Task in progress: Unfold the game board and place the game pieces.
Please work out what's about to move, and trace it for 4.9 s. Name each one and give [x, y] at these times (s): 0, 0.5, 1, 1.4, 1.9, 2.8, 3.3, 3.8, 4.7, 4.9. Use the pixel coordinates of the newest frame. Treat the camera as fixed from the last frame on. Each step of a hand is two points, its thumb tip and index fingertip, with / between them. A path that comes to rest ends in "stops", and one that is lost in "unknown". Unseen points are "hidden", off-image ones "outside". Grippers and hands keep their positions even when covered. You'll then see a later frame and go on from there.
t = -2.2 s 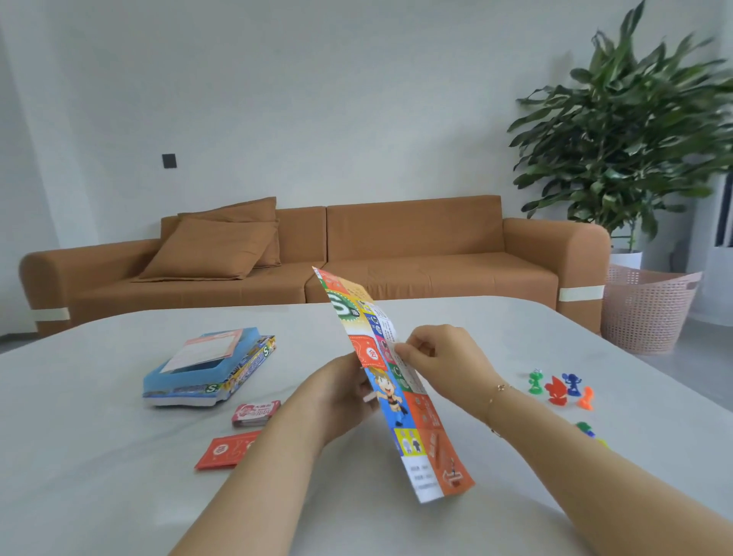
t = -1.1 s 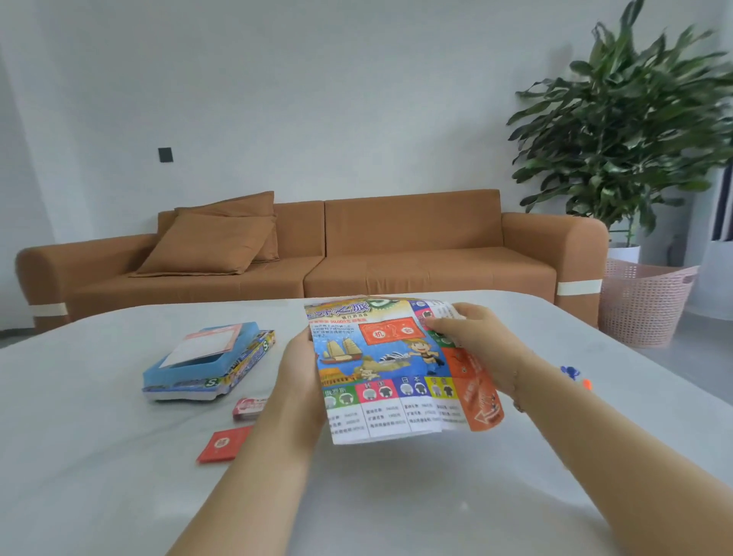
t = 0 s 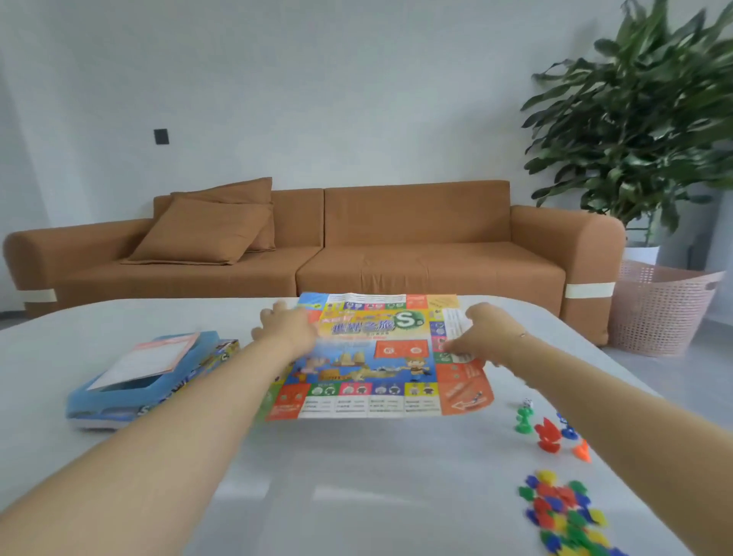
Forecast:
colorful paper game board: [369, 353] [365, 395] [360, 399] stops
red pawn: [549, 434] [549, 434] [549, 434] [549, 434] [534, 396] [455, 444] [460, 449] [459, 450] stops
green pawn: [525, 420] [525, 420] [525, 420] [529, 415] [517, 400] hidden hidden hidden [444, 445] [442, 447]
blue pawn: [568, 429] [568, 429] [568, 429] [575, 427] [568, 410] [474, 448] stops
orange pawn: [582, 451] [582, 451] [582, 451] [582, 451] [582, 451] [582, 451] [576, 471] [546, 470] [487, 468] [481, 466]
left hand: [315, 323]/[310, 320] [358, 378]/[349, 356] [460, 358]/[470, 355] [553, 427]/[552, 411] [538, 399]/[534, 401] [461, 446]/[455, 442] [469, 452]/[456, 450] [466, 452]/[456, 440] [450, 439]/[448, 435] [450, 443]/[446, 439]
right hand: [444, 349]/[460, 336] [408, 394]/[421, 387] [564, 338]/[545, 342] [573, 411]/[560, 409] [573, 402]/[566, 407] [517, 416]/[522, 410] [555, 460]/[572, 468] [509, 415]/[507, 417] [482, 471]/[469, 460] [479, 466]/[471, 450]

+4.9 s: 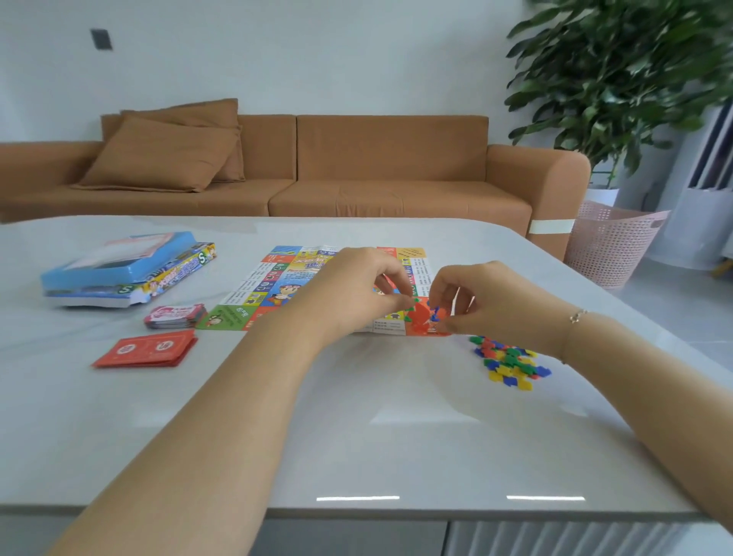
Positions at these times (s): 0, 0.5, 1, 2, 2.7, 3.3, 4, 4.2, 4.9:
stack of red cards: [147, 349] [147, 349] [126, 352] [175, 335] [166, 311] [180, 315] [163, 305] [162, 322] [193, 313]
left hand: [416, 302]/[413, 299] [288, 290]/[291, 286] [139, 351]/[151, 321] [179, 346]/[175, 333] [181, 314]/[186, 319] [180, 320]/[199, 320] [166, 306]/[164, 281] [176, 328]/[173, 296] [183, 312]/[183, 310]
right hand: [439, 322]/[433, 309] [373, 260]/[373, 262] [172, 330]/[214, 341] [213, 336]/[205, 301] [207, 290]/[206, 293] [196, 304]/[180, 263] [208, 304]/[201, 316] [205, 315]/[212, 326] [223, 300]/[214, 299]

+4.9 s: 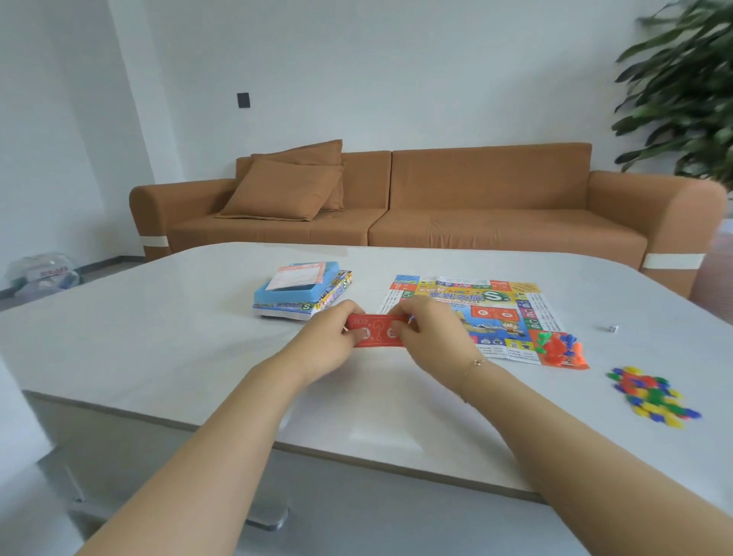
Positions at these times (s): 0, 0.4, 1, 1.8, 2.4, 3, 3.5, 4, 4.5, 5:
stack of red cards: [377, 330] [483, 285] [494, 312] stops
left hand: [363, 329]/[365, 327] [466, 284]/[462, 275] [467, 307]/[471, 301] [613, 390]/[616, 374] [640, 373]/[641, 388] [622, 388]/[624, 379] [653, 400]/[628, 374] [642, 412]/[623, 386] [537, 387]/[534, 383] [578, 370]/[587, 370]
right hand: [394, 322]/[384, 321] [500, 284]/[494, 278] [506, 307]/[510, 300] [718, 350]/[674, 354] [668, 361]/[645, 348] [663, 369]/[653, 364] [647, 366]/[627, 362] [640, 369]/[635, 371] [696, 369]/[642, 364] [704, 373]/[642, 373]

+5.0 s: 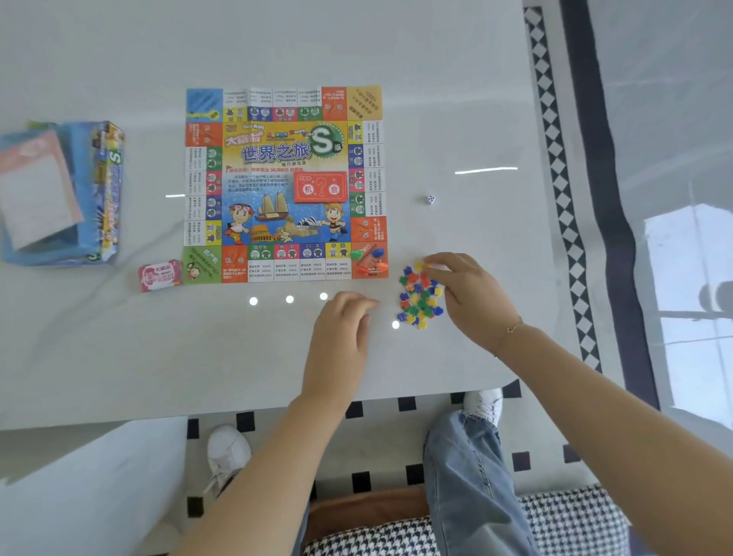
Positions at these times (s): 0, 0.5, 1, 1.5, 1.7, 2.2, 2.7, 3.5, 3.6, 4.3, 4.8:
small yellow token: [372, 305] [329, 299] stops
small yellow token: [419, 266] [401, 269] [347, 299] stops
small yellow token: hidden hidden hidden hidden hidden hidden hidden hidden hidden [415, 327] [364, 321]
left hand: [364, 315]/[374, 303] [324, 333]/[338, 314] [311, 339]/[322, 306] [305, 301]/[323, 262] [324, 298]/[343, 260] [388, 297]/[398, 278] [291, 256]/[304, 237] [307, 321]/[325, 304] [347, 327]/[364, 308] [384, 370]/[409, 327] [345, 372]/[366, 330]
right hand: [458, 281]/[426, 268] [419, 308]/[410, 284] [381, 334]/[360, 315] [386, 330]/[357, 308] [414, 315]/[385, 294] [458, 270]/[453, 261] [377, 192]/[375, 194] [406, 269]/[393, 263] [441, 285]/[428, 278] [467, 329]/[453, 303] [428, 372]/[411, 346]

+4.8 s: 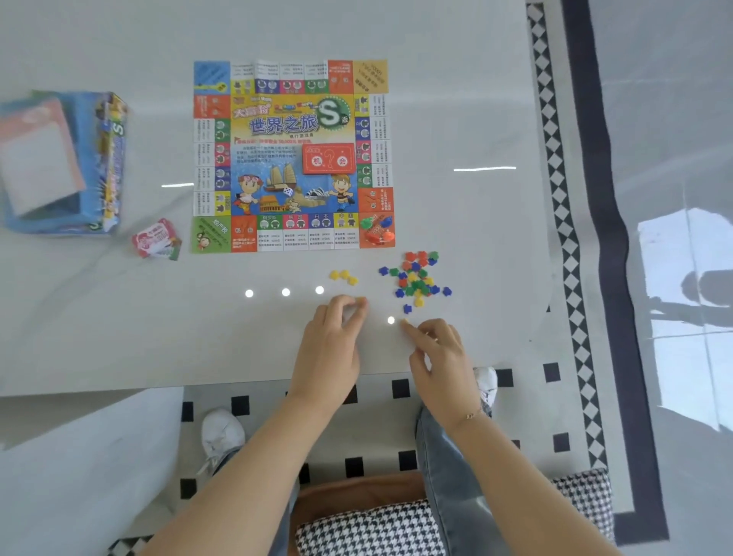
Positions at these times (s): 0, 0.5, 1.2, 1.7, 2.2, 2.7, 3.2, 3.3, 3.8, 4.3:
small yellow token: [362, 298] [351, 292] [351, 292] [331, 277] stops
small yellow token: [419, 303] [417, 311] [373, 317] [338, 279] [335, 278] [335, 278] [335, 278] [335, 278] hidden hidden
small yellow token: [418, 295] [426, 299] [421, 317] [377, 314] [387, 314] [370, 311] [354, 308] [354, 308] [349, 280] hidden
small yellow token: hidden hidden hidden [413, 277] [413, 277] [413, 277] [413, 277] [413, 277] [440, 278] [437, 276]
left hand: [342, 347]/[363, 307] [378, 357]/[404, 319] [357, 360]/[377, 320] [313, 316]/[327, 281] [362, 346]/[380, 314] [371, 343]/[388, 312] [337, 323]/[347, 288] [337, 318]/[349, 285] [346, 325]/[357, 282] [405, 284]/[411, 273]
right hand: [423, 348]/[407, 323] [440, 330]/[425, 303] [445, 333]/[429, 306] [382, 349]/[387, 315] [418, 333]/[398, 313] [442, 312]/[430, 283] [445, 303]/[438, 280] [448, 298]/[442, 275] [463, 305]/[442, 277] [438, 280]/[440, 278]

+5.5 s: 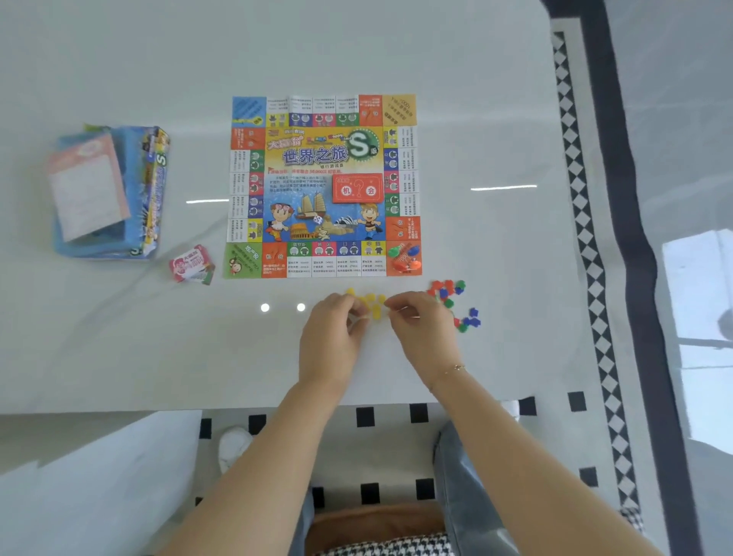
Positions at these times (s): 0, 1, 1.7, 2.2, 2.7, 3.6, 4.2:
small blue token: [409, 299] [409, 299] [415, 300] [419, 304] [463, 236] stops
small blue token: [473, 312] [473, 312] [473, 312] [473, 312] [475, 312] [471, 297] [499, 250]
small green token: [460, 283] [460, 283] [463, 283] [463, 270] [471, 302] stops
left hand: [365, 319]/[366, 315] [395, 301]/[396, 285] [417, 304]/[420, 295] [415, 299]/[420, 294] [454, 229]/[462, 230] [447, 370]/[444, 342] [437, 386]/[435, 344]
right hand: [397, 313]/[386, 304] [475, 302]/[468, 293] [468, 287]/[465, 284] [471, 266]/[468, 271] [478, 316]/[481, 309] [503, 322]/[478, 306] [514, 293]/[503, 256]

